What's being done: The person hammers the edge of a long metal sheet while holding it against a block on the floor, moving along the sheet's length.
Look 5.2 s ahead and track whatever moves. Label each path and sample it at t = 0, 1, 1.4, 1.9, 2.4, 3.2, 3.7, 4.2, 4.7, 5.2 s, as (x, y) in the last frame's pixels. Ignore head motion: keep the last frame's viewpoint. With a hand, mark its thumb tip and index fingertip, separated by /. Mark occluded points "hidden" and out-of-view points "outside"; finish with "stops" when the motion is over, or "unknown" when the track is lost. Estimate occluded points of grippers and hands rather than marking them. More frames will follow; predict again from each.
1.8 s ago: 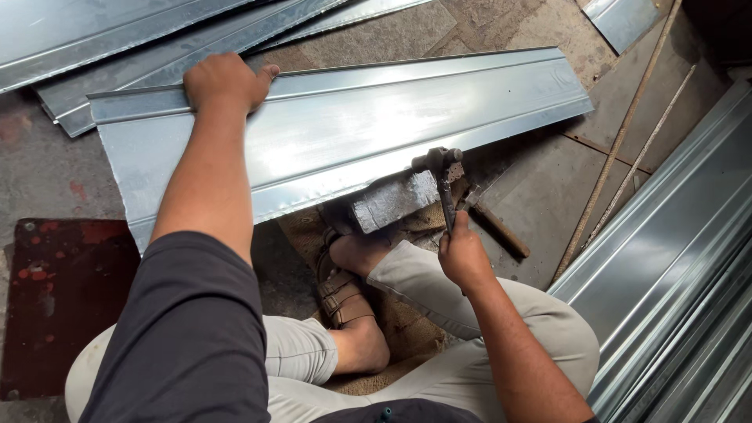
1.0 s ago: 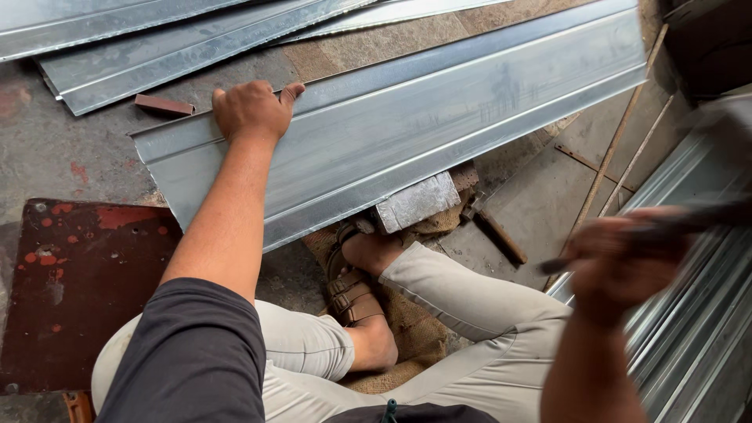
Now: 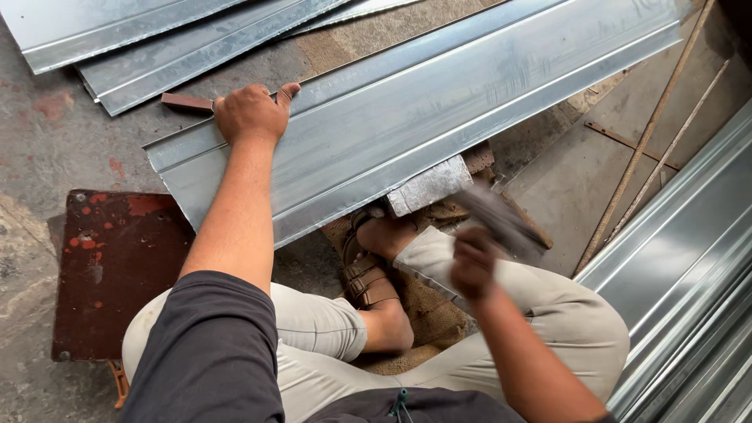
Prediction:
long ribbed galvanized metal sheet: (409, 113) (406, 126) (407, 121) (403, 119) (405, 114) (394, 111) (393, 101) (394, 101) (394, 98) (397, 107)
ball-peen hammer with dark metal handle: (493, 221) (704, 257) (483, 171) (454, 176) (443, 191) (562, 132) (482, 150) (419, 191) (472, 166) (627, 225)
left hand: (300, 84)/(269, 117) (297, 91)/(266, 119) (289, 96)/(259, 124) (284, 100)/(253, 121) (285, 98)/(253, 119) (275, 102)/(249, 115) (267, 102)/(246, 115) (270, 103)/(249, 115) (266, 103)/(247, 115) (266, 107)/(248, 121)
right hand: (461, 236)/(458, 226) (604, 267)/(576, 243) (480, 213)/(477, 223) (463, 205)/(460, 208) (454, 220)/(458, 219) (545, 190)/(522, 197) (483, 194)/(475, 211) (439, 217)/(439, 226) (476, 196)/(474, 202) (587, 221)/(543, 209)

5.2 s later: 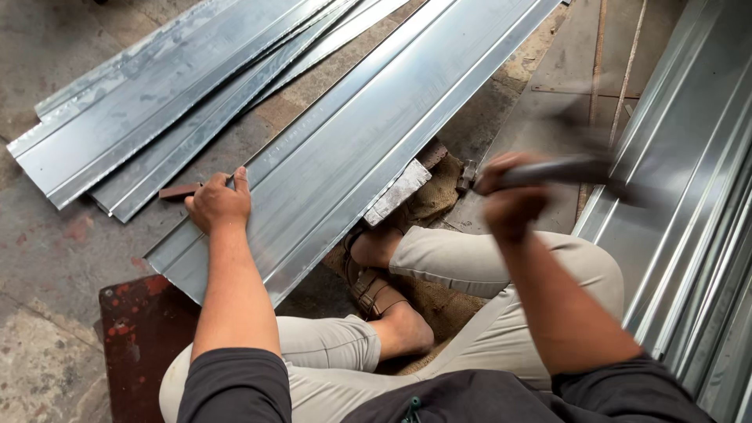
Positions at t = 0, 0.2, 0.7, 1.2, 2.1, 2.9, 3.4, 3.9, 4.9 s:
long ribbed galvanized metal sheet: (356, 132) (350, 135) (350, 130) (348, 134) (354, 138) (345, 146) (346, 145) (343, 148) (339, 148)
ball-peen hammer with dark metal handle: (570, 170) (435, 163) (420, 167) (495, 146) (410, 166) (462, 192) (440, 185) (459, 140) (402, 186)
right hand: (531, 179)/(494, 181) (447, 185)/(448, 189) (445, 190)/(444, 194) (479, 181)/(469, 178) (438, 206)/(436, 215) (444, 233)/(436, 217) (442, 234)/(431, 218) (463, 216)/(452, 198) (428, 229)/(423, 220)

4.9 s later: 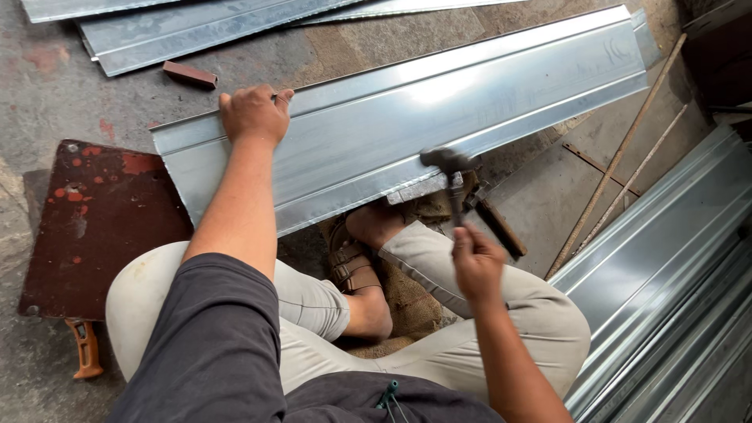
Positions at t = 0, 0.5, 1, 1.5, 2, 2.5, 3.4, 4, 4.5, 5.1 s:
long ribbed galvanized metal sheet: (399, 120) (390, 126) (391, 125) (389, 127) (388, 120) (384, 126) (388, 127) (386, 128) (388, 126) (375, 134)
ball-peen hammer with dark metal handle: (452, 184) (433, 197) (513, 218) (656, 256) (621, 165) (532, 151) (498, 194) (476, 193) (510, 197) (564, 193)
left hand: (291, 91)/(272, 106) (273, 91)/(253, 106) (267, 97)/(244, 115) (264, 101)/(241, 114) (274, 117)/(243, 100) (279, 128)/(253, 102) (293, 141)/(269, 104) (299, 138)/(267, 100) (302, 139)/(277, 102) (291, 104)/(266, 117)
right hand: (460, 234)/(455, 223) (455, 236)/(454, 228) (489, 245)/(491, 228) (557, 264)/(549, 237) (566, 236)/(572, 213) (519, 214)/(516, 202) (481, 229)/(483, 219) (482, 222)/(483, 214) (486, 231)/(491, 217) (519, 225)/(516, 219)

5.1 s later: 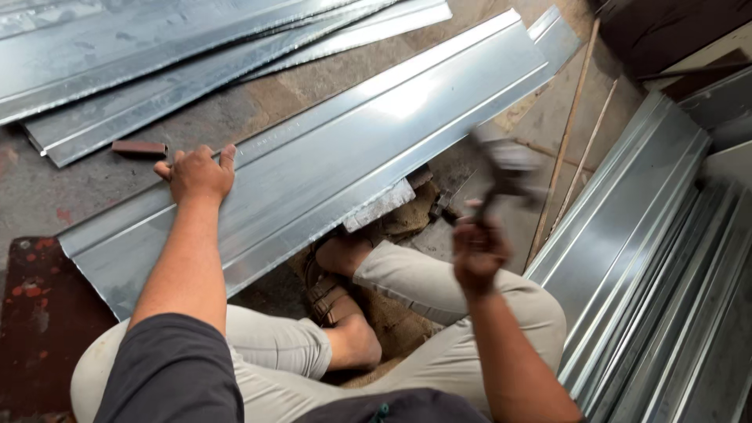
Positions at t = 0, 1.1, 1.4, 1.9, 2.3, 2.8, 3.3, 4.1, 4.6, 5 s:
long ribbed galvanized metal sheet: (322, 159) (297, 168) (290, 179) (282, 178) (290, 168) (289, 166) (287, 173) (287, 179) stops
ball-peen hammer with dark metal handle: (498, 182) (384, 206) (449, 182) (406, 210) (622, 261) (630, 202) (507, 145) (641, 255) (631, 211) (438, 171)
left hand: (231, 149)/(210, 166) (259, 138)/(227, 138) (253, 126)/(229, 139) (248, 130)/(226, 145) (248, 128)/(226, 145) (238, 134)/(215, 151) (235, 138)/(212, 154) (235, 141)/(210, 160) (231, 146)/(208, 162) (226, 144)/(204, 164)
right hand: (465, 221)/(462, 215) (395, 247)/(395, 255) (444, 239)/(449, 238) (418, 248)/(420, 239) (503, 224)/(508, 223) (503, 217)/(506, 218) (473, 213)/(476, 209) (512, 215)/(520, 214) (531, 204)/(537, 199) (444, 226)/(446, 219)

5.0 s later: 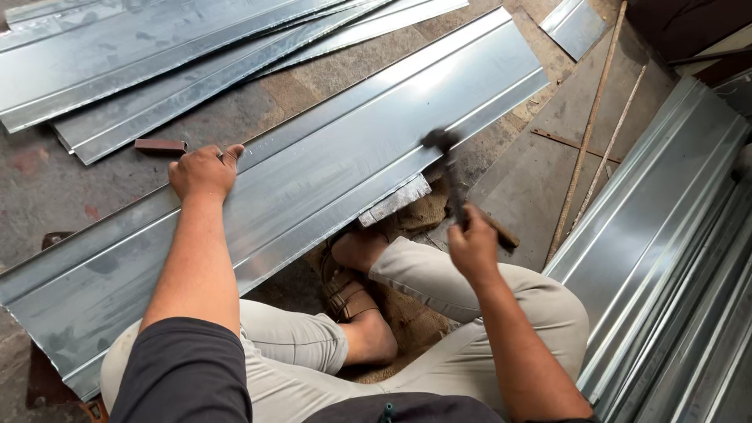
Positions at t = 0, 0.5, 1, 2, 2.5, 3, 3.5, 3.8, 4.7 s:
long ribbed galvanized metal sheet: (296, 179) (295, 182) (291, 188) stops
ball-peen hammer with dark metal handle: (450, 168) (444, 201) (609, 201) (390, 212) (382, 217) (391, 217) (492, 238) (421, 174) (466, 216)
right hand: (456, 223)/(458, 216) (444, 241)/(445, 231) (630, 210)/(616, 182) (399, 232)/(399, 225) (406, 240)/(407, 226) (399, 236)/(399, 223) (456, 247)/(452, 228) (426, 216)/(432, 195) (437, 234)/(436, 218)

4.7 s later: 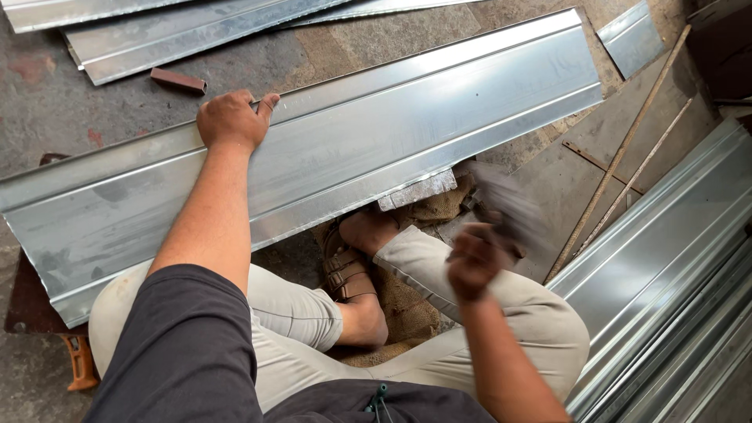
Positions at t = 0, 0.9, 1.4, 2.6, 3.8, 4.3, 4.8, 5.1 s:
long ribbed galvanized metal sheet: (315, 156) (313, 157) (306, 154) (301, 155) (290, 159) (287, 167) stops
ball-peen hammer with dark metal handle: (503, 221) (562, 165) (468, 170) (546, 159) (539, 177) (509, 171) (435, 196) (447, 201)
left hand: (280, 98)/(252, 116) (274, 105)/(243, 118) (263, 103)/(231, 117) (251, 108)/(223, 118) (249, 113)/(225, 115) (251, 113)/(238, 105) (268, 111)/(243, 113) (267, 105)/(250, 105)
right hand: (469, 234)/(471, 217) (520, 219)/(532, 196) (464, 213)/(475, 193) (519, 209)/(522, 188) (510, 228)/(513, 201) (486, 220)/(488, 202) (434, 227)/(444, 212) (446, 227)/(454, 218)

